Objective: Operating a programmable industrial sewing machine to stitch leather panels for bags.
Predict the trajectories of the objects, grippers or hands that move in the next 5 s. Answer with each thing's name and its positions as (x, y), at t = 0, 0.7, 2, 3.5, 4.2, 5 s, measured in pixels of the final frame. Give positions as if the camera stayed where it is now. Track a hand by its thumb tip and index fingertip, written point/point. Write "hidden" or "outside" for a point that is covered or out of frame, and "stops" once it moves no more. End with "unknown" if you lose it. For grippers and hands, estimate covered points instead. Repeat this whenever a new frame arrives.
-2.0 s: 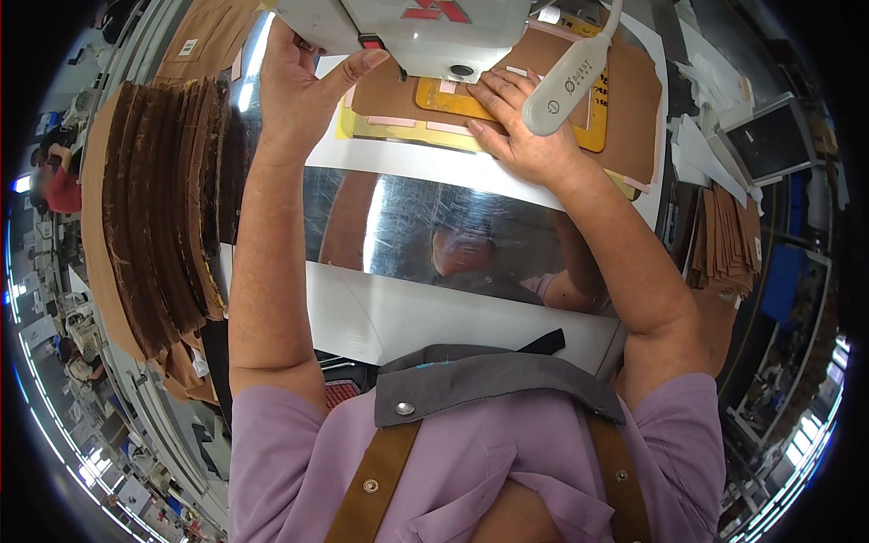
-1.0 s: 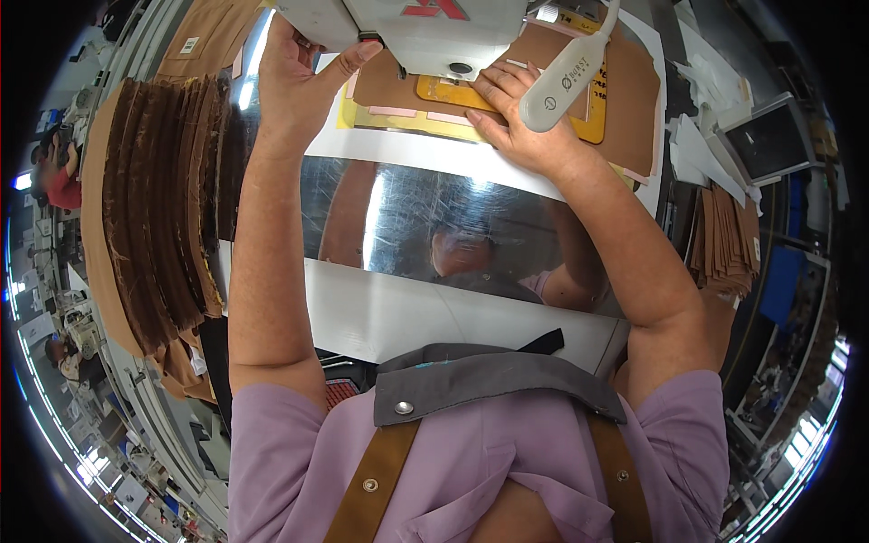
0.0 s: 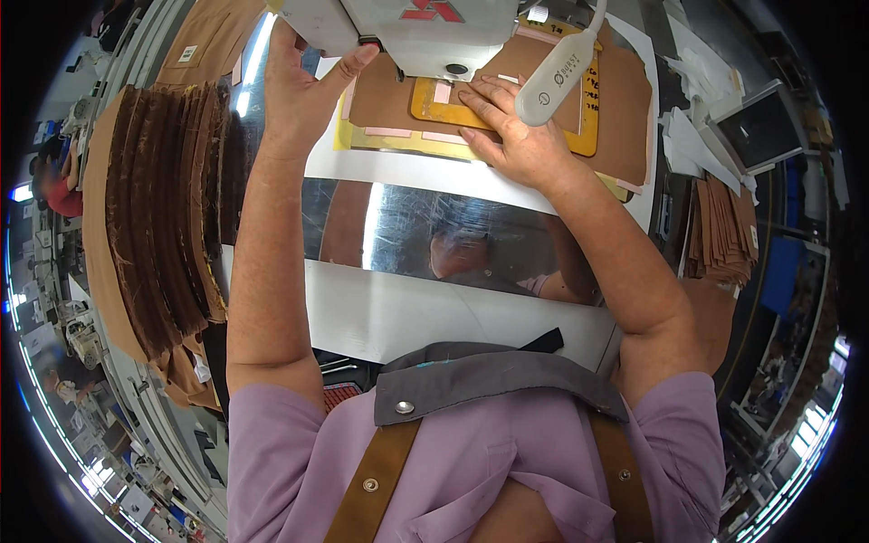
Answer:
brown bag panel with labelled pocket: (505, 81) (505, 81) (505, 81) (517, 86) (512, 84) (507, 223)
left hand: (367, 50)/(321, 8) (412, 173)/(405, 140) (401, 166)/(387, 128) (392, 161)/(381, 126) (401, 120)/(389, 103) (386, 283)/(359, 260)
right hand: (468, 133)/(468, 96) (467, 138)/(467, 101) (494, 242)/(488, 224) (606, 157)/(624, 143) (603, 141)/(616, 142) (602, 295)/(613, 301)

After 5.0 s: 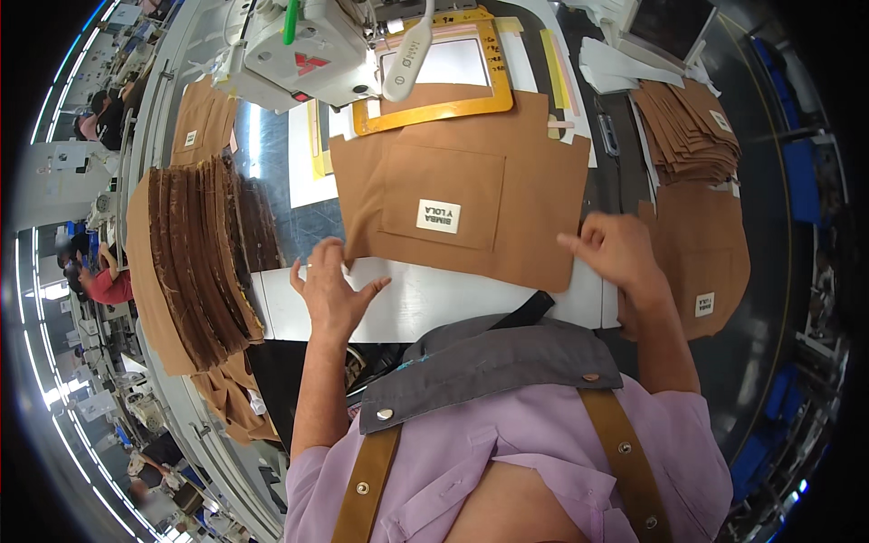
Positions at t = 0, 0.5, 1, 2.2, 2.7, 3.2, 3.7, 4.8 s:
brown bag panel with labelled pocket: (455, 190) (452, 193) (451, 184) (440, 193) (449, 219) (445, 264) (454, 260) (448, 239)
dark metal thread snips: (608, 133) (599, 121) (429, 202) (548, 181) (563, 274) (462, 209) (431, 200) (596, 167)
left hand: (380, 271)/(352, 257) (408, 206)/(386, 184) (405, 177)/(397, 179) (379, 182)/(353, 163) (416, 202)/(379, 166) (441, 268)/(446, 260) (440, 272)/(446, 263) (399, 295)/(413, 256)
right hand: (574, 229)/(591, 233) (597, 120)/(603, 107) (431, 204)/(437, 194) (533, 174)/(557, 154) (551, 269)/(560, 261) (466, 208)/(479, 197) (433, 207)/(458, 201) (605, 174)/(608, 149)

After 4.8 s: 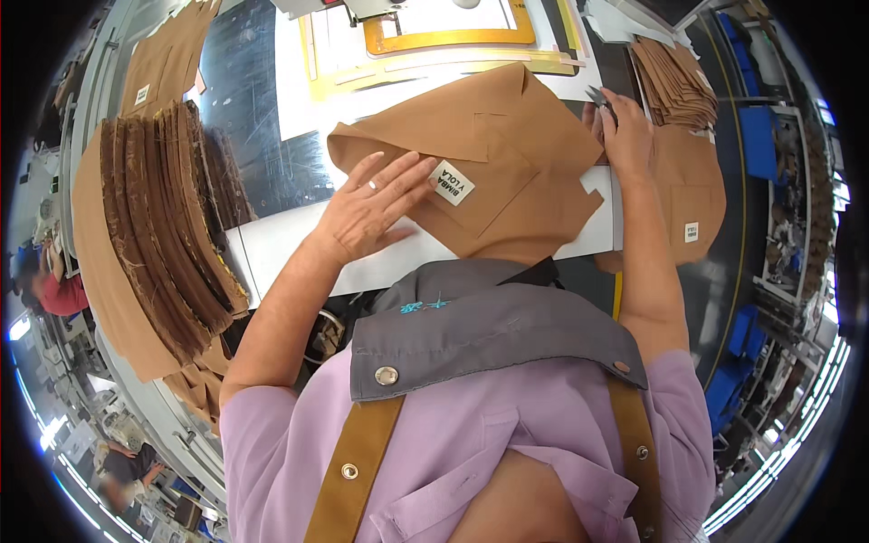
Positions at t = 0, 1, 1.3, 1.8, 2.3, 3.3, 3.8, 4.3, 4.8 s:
brown bag panel with labelled pocket: (482, 160) (433, 148) (463, 151) (460, 139) (474, 141) (694, 154) (685, 193) stops
dark metal thread snips: (603, 105) hidden hidden hidden hidden hidden (620, 113) stops
left hand: (411, 230)/(432, 183) (355, 137)/(320, 112) (358, 109)/(341, 108) (368, 69)/(364, 79) (386, 68)/(380, 79) (683, 220)/(707, 217) (710, 308)/(710, 302) (735, 473)/(730, 479) (668, 452)/(689, 432)
right hand: (605, 112)/(608, 91) (580, 143)/(570, 142) (587, 119)/(566, 115) (593, 96)/(579, 104) (616, 102)/(602, 109) (768, 218)/(768, 209) (710, 251)/(715, 242) (627, 166)/(618, 157) (633, 37)/(634, 24)

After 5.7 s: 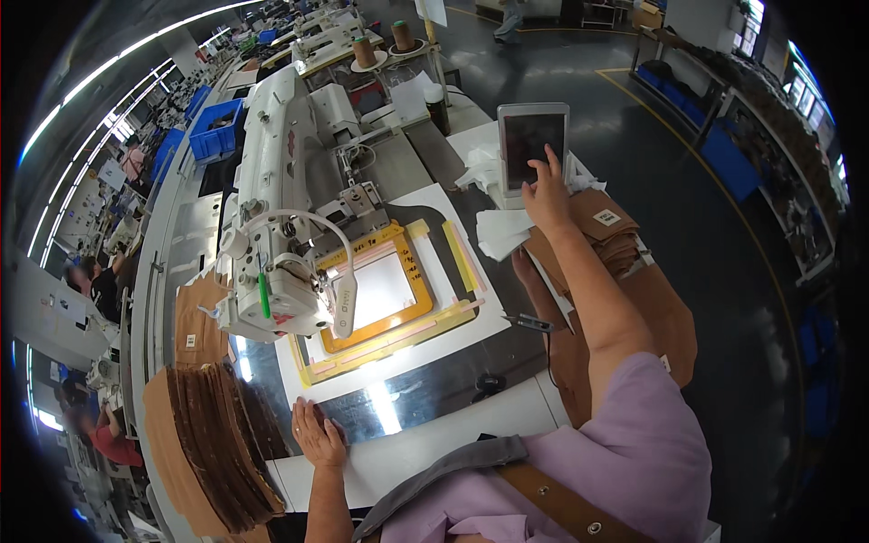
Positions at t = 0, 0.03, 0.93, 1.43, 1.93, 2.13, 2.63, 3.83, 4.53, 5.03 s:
white backing strip: hidden hidden (500, 229) (497, 230) (393, 355) (382, 353) (391, 344) (383, 317) (387, 310) (378, 313)
left hand: (328, 423)/(309, 403) (328, 423)/(309, 403) (325, 425)/(309, 404) (329, 423)/(311, 401) (391, 347)/(390, 349) (365, 352)/(363, 350) (403, 375)/(372, 350) (403, 366)/(359, 341) (405, 363)/(359, 339) (384, 371)/(348, 352)
right hand: (526, 186)/(530, 164) (526, 186)/(530, 164) (510, 249)/(509, 237) (508, 232)/(508, 230) (408, 361)/(400, 354) (410, 379)/(397, 356) (410, 376)/(405, 332) (409, 363)/(412, 319) (410, 350)/(420, 310) (423, 320)/(423, 302)

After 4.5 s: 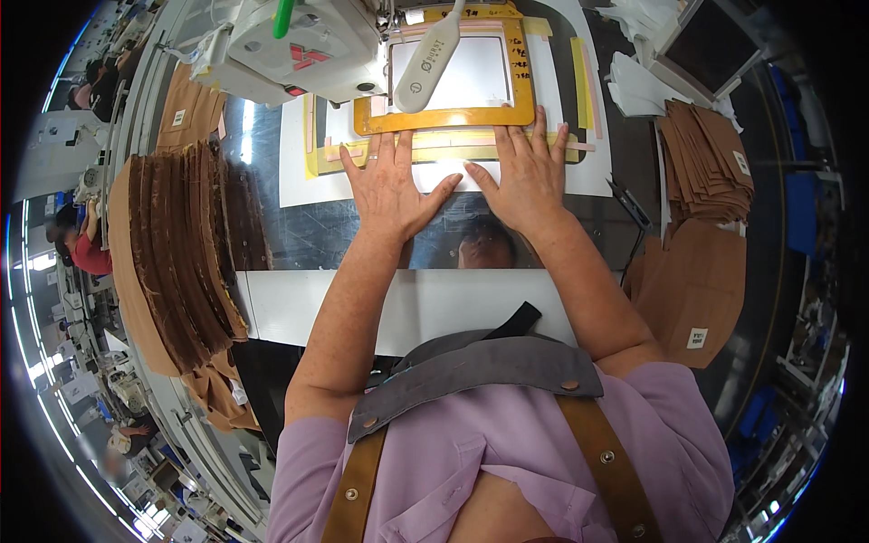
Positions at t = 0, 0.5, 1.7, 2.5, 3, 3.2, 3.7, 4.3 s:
left hand: (457, 179)/(403, 127) (424, 179)/(381, 141) (398, 188)/(374, 156) (383, 184)/(356, 154) (365, 178)/(340, 149) (366, 178)/(342, 150) (373, 175)/(353, 149) (133, 255)/(129, 257)
right hand: (470, 164)/(501, 119) (510, 133)/(520, 111) (453, 118)/(441, 96) (510, 75)/(504, 53) (713, 123)/(715, 116) (713, 129)/(713, 122) (712, 123)/(711, 116) (664, 137)/(659, 128)

